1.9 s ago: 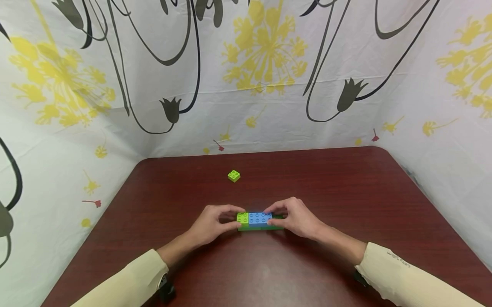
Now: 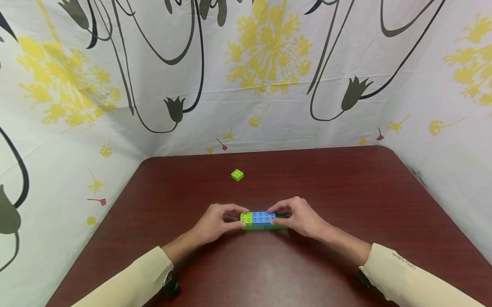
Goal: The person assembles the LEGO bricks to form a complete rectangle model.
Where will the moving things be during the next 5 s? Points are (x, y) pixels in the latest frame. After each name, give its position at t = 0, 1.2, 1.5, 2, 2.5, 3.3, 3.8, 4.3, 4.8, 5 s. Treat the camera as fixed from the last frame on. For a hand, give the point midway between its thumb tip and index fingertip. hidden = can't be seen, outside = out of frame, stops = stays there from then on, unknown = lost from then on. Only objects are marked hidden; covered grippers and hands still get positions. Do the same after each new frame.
right hand: (274, 219) (272, 208) (270, 201) (260, 190) (253, 181) (246, 171) (242, 171) stops

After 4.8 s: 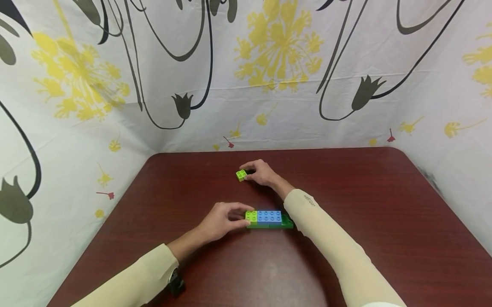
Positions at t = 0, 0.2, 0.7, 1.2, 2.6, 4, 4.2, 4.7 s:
small lime green square brick: (241, 175) (241, 175) (245, 173) (249, 177) (283, 195) (288, 215) stops
right hand: (247, 173) (247, 173) (251, 172) (255, 176) (288, 195) (292, 218) stops

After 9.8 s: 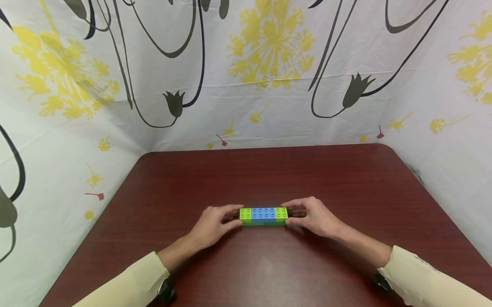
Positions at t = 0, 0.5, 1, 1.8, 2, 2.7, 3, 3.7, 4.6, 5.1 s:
small lime green square brick: (281, 213) (281, 213) (281, 212) (281, 207) (280, 205) (277, 197) (276, 194) (277, 190) stops
green, blue and lime brick assembly: (264, 217) (264, 216) (264, 216) (263, 211) (262, 210) (261, 202) (261, 199) (261, 194) stops
left hand: (248, 214) (248, 215) (248, 215) (247, 210) (246, 207) (244, 199) (245, 196) (247, 192) (247, 188) (248, 187)
right hand: (288, 215) (288, 215) (288, 214) (288, 208) (287, 206) (286, 196) (285, 193) (285, 190) (285, 187) (285, 186)

